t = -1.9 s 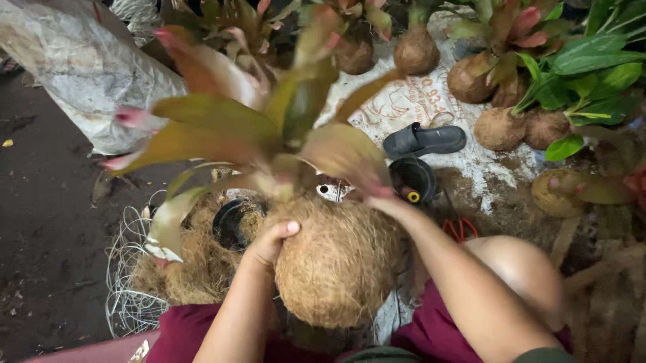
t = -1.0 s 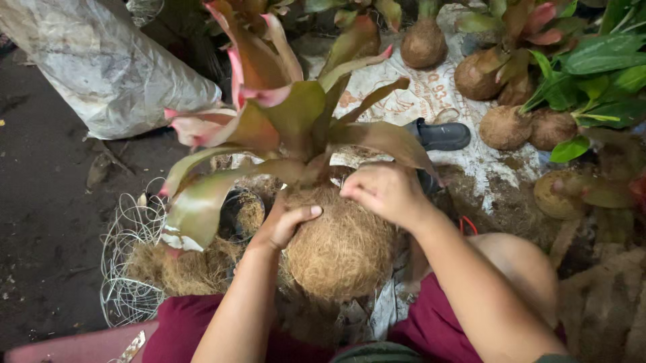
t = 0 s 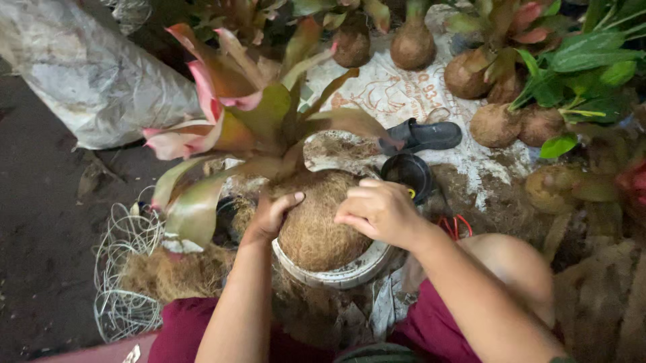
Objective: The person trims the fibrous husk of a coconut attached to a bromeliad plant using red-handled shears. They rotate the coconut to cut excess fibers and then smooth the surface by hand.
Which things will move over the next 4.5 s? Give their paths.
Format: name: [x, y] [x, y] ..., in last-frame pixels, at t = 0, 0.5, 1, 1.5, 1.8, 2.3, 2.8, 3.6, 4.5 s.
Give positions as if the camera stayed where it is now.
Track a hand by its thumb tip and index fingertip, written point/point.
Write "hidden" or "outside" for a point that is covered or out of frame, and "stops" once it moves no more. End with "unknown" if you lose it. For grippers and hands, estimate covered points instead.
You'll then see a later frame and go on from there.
bromeliad with coconut-fiber ball: [318, 212] [324, 209] [306, 227] [308, 216] [308, 214] [307, 208] [287, 186] [318, 222] [306, 196]
left hand: [297, 194]/[287, 174] [311, 187]/[300, 164] [300, 184]/[298, 172] [294, 187]/[298, 174] [291, 189]/[296, 173] [279, 178]/[280, 168] [242, 158]/[264, 159] [288, 194]/[275, 157] [281, 165]/[286, 162]
right hand: [336, 219]/[343, 216] [341, 186]/[346, 186] [308, 208]/[313, 199] [318, 178]/[322, 172] [314, 182]/[320, 181] [335, 174]/[335, 180] [341, 233]/[344, 235] [341, 186]/[338, 184] [316, 198]/[322, 197]

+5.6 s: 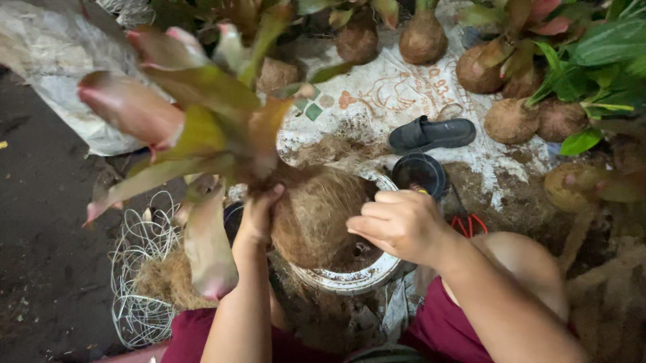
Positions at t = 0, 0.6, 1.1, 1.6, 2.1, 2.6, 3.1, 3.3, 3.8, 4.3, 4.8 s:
bromeliad with coconut-fiber ball: [313, 210] [329, 222] [312, 223] [310, 225] [311, 231] [325, 236] [301, 194] [309, 201] [335, 247] [304, 191] [316, 217]
left hand: [279, 186]/[278, 175] [312, 196]/[313, 171] [304, 191]/[294, 177] [306, 207]/[295, 179] [303, 212]/[298, 192] [285, 212]/[292, 199] [257, 181]/[271, 178] [267, 180]/[286, 177] [309, 215]/[315, 217] [261, 182]/[256, 167] [285, 191]/[284, 178]
right hand: [354, 230]/[359, 227] [343, 206]/[345, 204] [324, 191]/[329, 190] [323, 196]/[328, 194] [333, 185]/[327, 182] [348, 187]/[348, 190] [362, 242]/[359, 239] [360, 227]/[363, 223] [344, 190]/[342, 188] [350, 243]/[350, 241] [338, 204]/[339, 202]

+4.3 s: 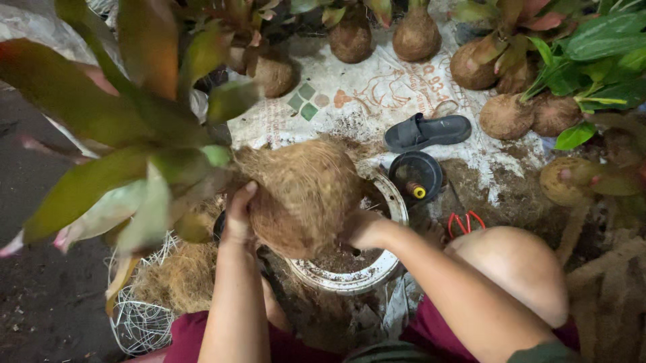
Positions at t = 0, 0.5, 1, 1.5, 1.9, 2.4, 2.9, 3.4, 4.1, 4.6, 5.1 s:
bromeliad with coconut-fiber ball: [298, 194] [310, 220] [329, 228] [319, 228] [302, 238] [307, 239] [301, 219] [306, 216] [313, 229] [295, 209] [330, 224]
left hand: [253, 186]/[249, 171] [279, 194]/[277, 181] [276, 211]/[291, 183] [303, 195]/[302, 184] [305, 216]/[294, 192] [302, 216]/[294, 199] [255, 193]/[276, 188] [279, 191]/[272, 177] [288, 206]/[279, 172] [257, 192]/[245, 169] [317, 211]/[312, 176]
right hand: [345, 244]/[346, 242] [331, 207]/[332, 204] [344, 192]/[343, 195] [338, 197]/[341, 201] [323, 206]/[328, 209] [322, 201]/[326, 203] [345, 238]/[342, 225] [344, 236]/[343, 229] [344, 230]/[343, 228] [354, 245]/[356, 240] [341, 200]/[344, 196]

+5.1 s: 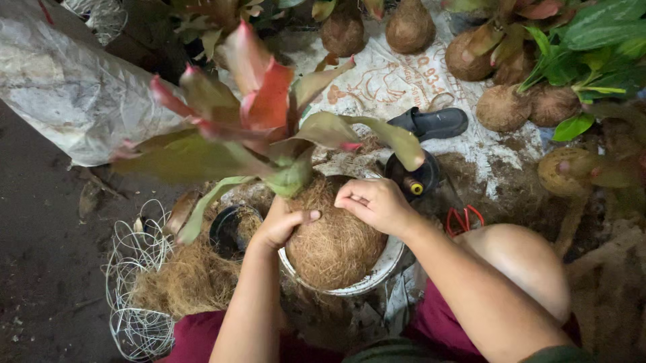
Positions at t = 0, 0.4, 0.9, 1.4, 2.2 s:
bromeliad with coconut-fiber ball: [328, 227] [322, 231] [307, 236] [310, 247] [309, 229]
left hand: [315, 215]/[308, 179] [309, 207]/[312, 185] [304, 227]/[294, 197] [311, 226]/[296, 198] [265, 217]/[265, 173]
right hand: [339, 204]/[341, 200] [329, 201]/[334, 203] [323, 195]/[329, 194] [330, 208]/[324, 202] [354, 191]/[346, 197]

